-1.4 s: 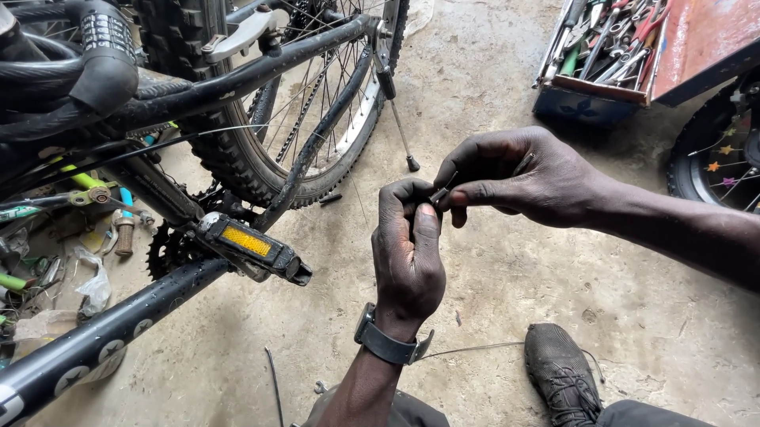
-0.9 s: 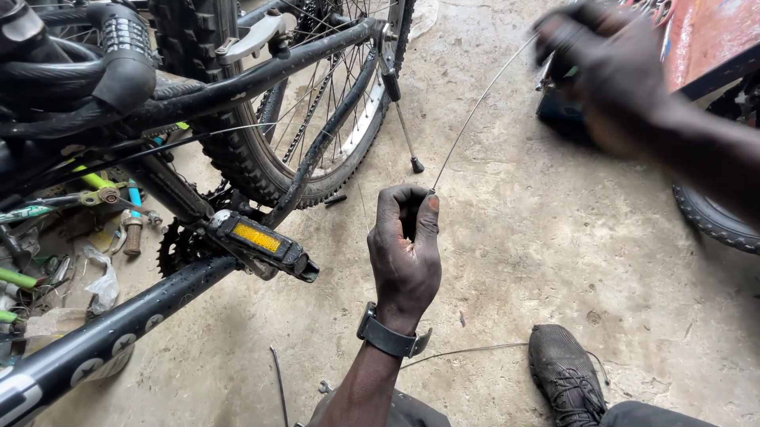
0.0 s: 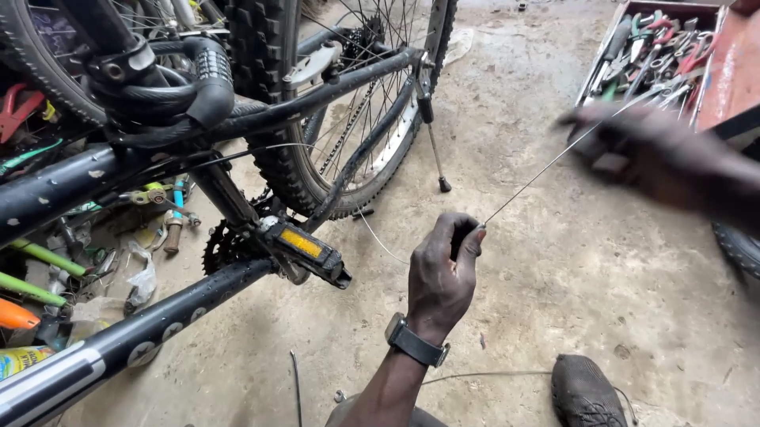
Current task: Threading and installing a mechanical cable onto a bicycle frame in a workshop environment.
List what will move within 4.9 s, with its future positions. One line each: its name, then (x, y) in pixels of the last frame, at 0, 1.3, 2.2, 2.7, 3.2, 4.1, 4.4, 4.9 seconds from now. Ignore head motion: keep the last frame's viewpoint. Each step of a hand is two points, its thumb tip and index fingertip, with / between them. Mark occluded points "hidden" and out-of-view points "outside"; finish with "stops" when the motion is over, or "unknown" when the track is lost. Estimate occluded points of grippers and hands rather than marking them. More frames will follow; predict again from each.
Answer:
thin steel brake cable: (511, 199) (461, 197) (470, 193) (467, 189) (442, 229) (528, 241) (459, 293) (462, 197)
small silver cable ferrule: (483, 225) (433, 194) (272, 143) (276, 149) (402, 214) hidden hidden hidden
short curved cable guide tube: hidden (545, 181) (578, 199) (583, 190) hidden hidden hidden hidden
left hand: (480, 230)/(477, 231) (449, 210)/(449, 211) (283, 145)/(280, 131) (336, 163)/(350, 165) (577, 205)/(557, 176) (453, 268)/(468, 253) (434, 181)/(458, 166) (457, 211)/(478, 213)
right hand: (579, 116)/(560, 126) (489, 188)/(478, 201) (525, 201)/(505, 209) (522, 193)/(504, 201) (491, 220)/(483, 222) (536, 98)/(526, 99) (466, 278)/(454, 277) (516, 196)/(486, 191)

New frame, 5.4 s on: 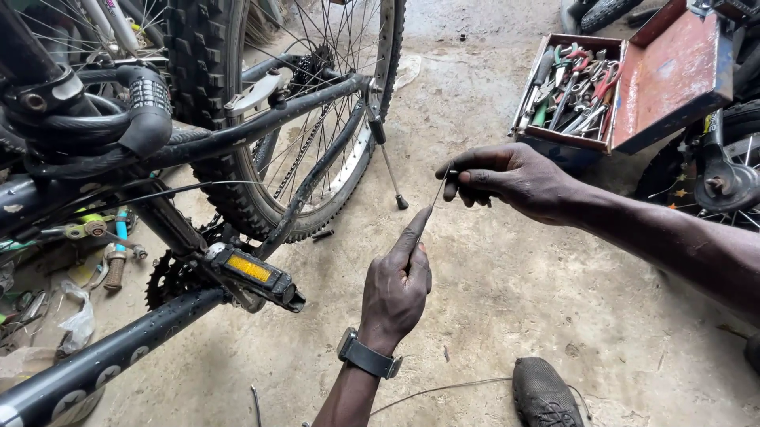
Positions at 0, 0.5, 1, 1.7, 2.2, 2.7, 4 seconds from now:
thin steel brake cable: (435, 199) (439, 206) (438, 210) (374, 264) (376, 261) (365, 274) (398, 237)
short curved cable guide tube: (450, 170) (458, 170) (460, 179) (449, 244) (451, 242) (453, 241) (416, 217)
left hand: (416, 251)/(430, 209) (417, 252)/(431, 213) (416, 252)/(432, 213) (435, 247)/(449, 252) (445, 253)/(452, 250) (438, 248)/(442, 248) (393, 233)/(396, 242)
right hand: (458, 178)/(441, 172) (461, 171)/(448, 163) (466, 181)/(450, 176) (462, 242)/(437, 231) (473, 233)/(443, 221) (454, 244)/(420, 231) (478, 139)/(460, 136)

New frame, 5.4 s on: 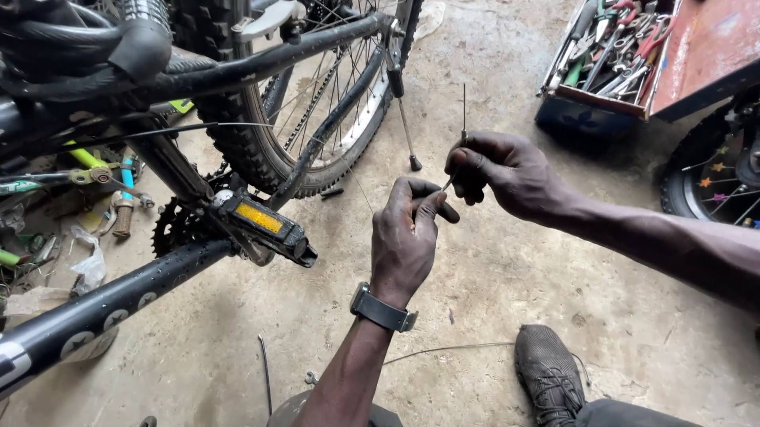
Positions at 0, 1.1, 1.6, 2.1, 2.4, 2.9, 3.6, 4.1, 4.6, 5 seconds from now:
thin steel brake cable: (442, 190) (482, 189) (459, 236) (502, 281) (544, 291) (445, 240) (423, 187) (432, 146) (431, 168) (345, 148)
small silver cable ferrule: hidden hidden (394, 162) (394, 162) (394, 162) (334, 143) (259, 119) (241, 109) (232, 112) (227, 103)
short curved cable guide tube: (457, 166) (439, 214) (416, 206) (419, 217) (424, 212) (355, 184) (325, 157) (287, 116) (280, 104) (274, 96)
left hand: (439, 188)/(439, 194) (431, 220)/(429, 218) (405, 209)/(407, 205) (424, 202)/(418, 207) (416, 214)/(408, 188) (357, 195)/(359, 184) (337, 166)/(336, 158) (281, 114)/(267, 100) (268, 102)/(259, 85) (261, 91)/(259, 82)
right hand: (451, 151)/(450, 172) (526, 128)/(516, 120) (527, 189)/(508, 154) (421, 255)/(425, 251) (437, 238)/(446, 249) (524, 266)/(529, 264) (481, 206)/(467, 200) (505, 179)/(488, 163) (505, 190)/(485, 180) (363, 152)/(340, 152)

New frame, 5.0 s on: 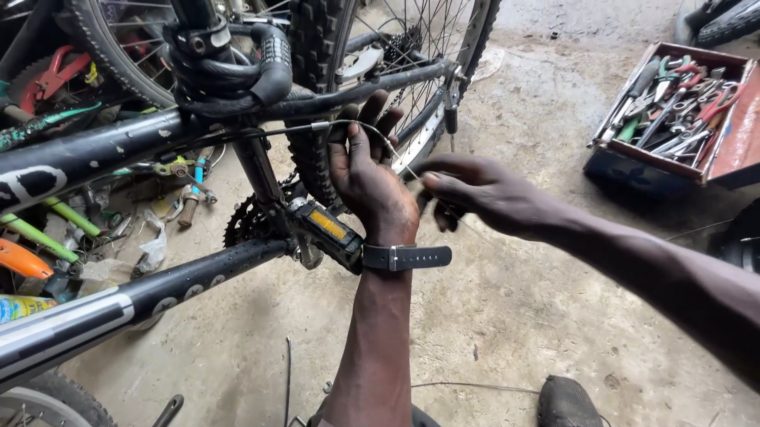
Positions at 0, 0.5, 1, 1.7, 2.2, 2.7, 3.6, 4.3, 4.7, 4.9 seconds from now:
thin steel brake cable: (412, 173) (406, 114) (367, 53) (349, 32) (359, 11) (347, 23) (324, 42) hidden hidden hidden
short curved cable guide tube: (362, 125) (362, 118) (353, 79) (340, 67) (346, 30) (341, 38) (325, 50) hidden hidden hidden
left hand: (353, 119)/(353, 112) (374, 120)/(362, 113) (354, 102)/(356, 102) (337, 82)/(336, 84) (316, 45)/(332, 48) (351, 42)/(319, 33) (329, 60)/(325, 59) (320, 86)/(327, 69) (311, 76)/(320, 64) (324, 83)/(337, 67)
right hand: (429, 179)/(407, 176) (399, 116)/(385, 105) (355, 32)/(349, 21) (347, 22)/(358, 37) (364, 2)/(374, 18) (354, 19)/(346, 24) (321, 22)/(321, 21) (315, 39)/(302, 24) (300, 29)/(288, 23) (287, 29)/(274, 26)

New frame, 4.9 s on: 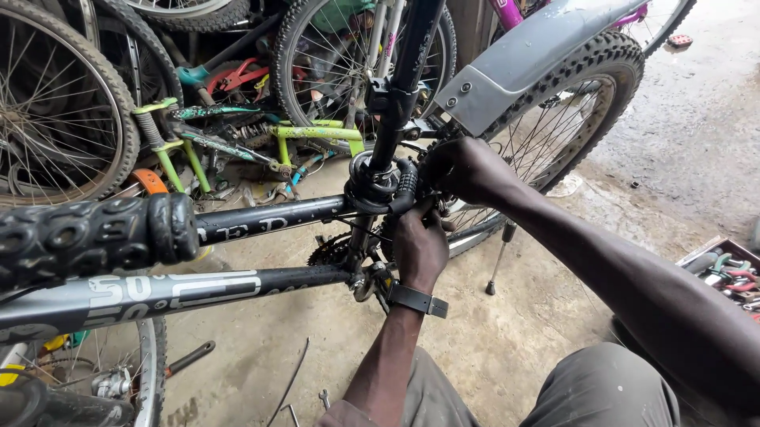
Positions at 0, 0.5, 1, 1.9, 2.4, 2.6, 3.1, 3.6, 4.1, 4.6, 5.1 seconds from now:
thin steel brake cable: hidden hidden hidden (442, 189) (448, 187) (451, 186) (457, 184) (450, 195) (463, 188) hidden hidden
left hand: (435, 213)/(446, 203) (445, 213)/(455, 217) (445, 206)/(456, 209) (452, 205)/(447, 206) (459, 207)/(441, 204) (462, 203)/(446, 208) (459, 201)/(453, 209) (460, 206)/(454, 207) (462, 211)/(462, 207) (455, 207)/(448, 207) (450, 211)/(445, 206)
right hand: (429, 185)/(422, 179) (429, 185)/(422, 176) (426, 184)/(416, 174) (435, 163)/(437, 159) (439, 158)/(450, 155) (449, 158)/(457, 152) (458, 171)/(459, 161) (444, 190)/(447, 184) (462, 196)/(460, 201) (446, 182)/(438, 177) (439, 178)/(438, 175)

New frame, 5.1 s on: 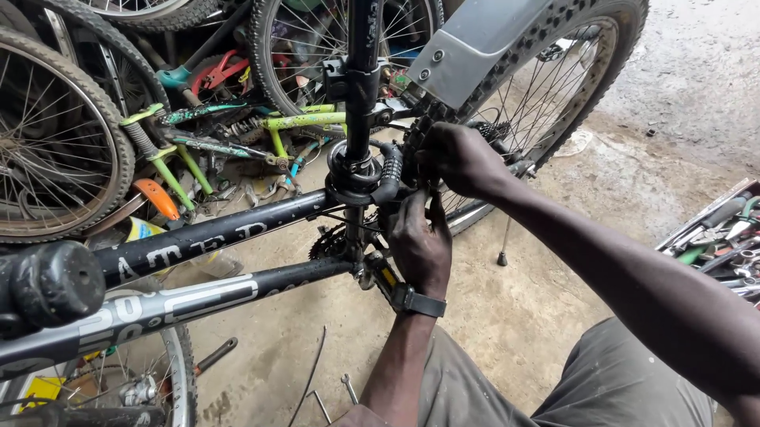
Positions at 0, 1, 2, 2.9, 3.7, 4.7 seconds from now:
thin steel brake cable: hidden (426, 151) (425, 151) (411, 153) (470, 107) hidden
left hand: (435, 195)/(430, 190) (422, 193)/(422, 191) (417, 190)/(418, 183) (435, 193)/(411, 185) (418, 203)/(419, 165) (423, 193)/(426, 177)
right hand: (420, 161)/(420, 157) (412, 163)/(410, 152) (411, 178)/(407, 156) (411, 149)/(409, 139) (516, 66)/(537, 64) (414, 119)/(415, 114)

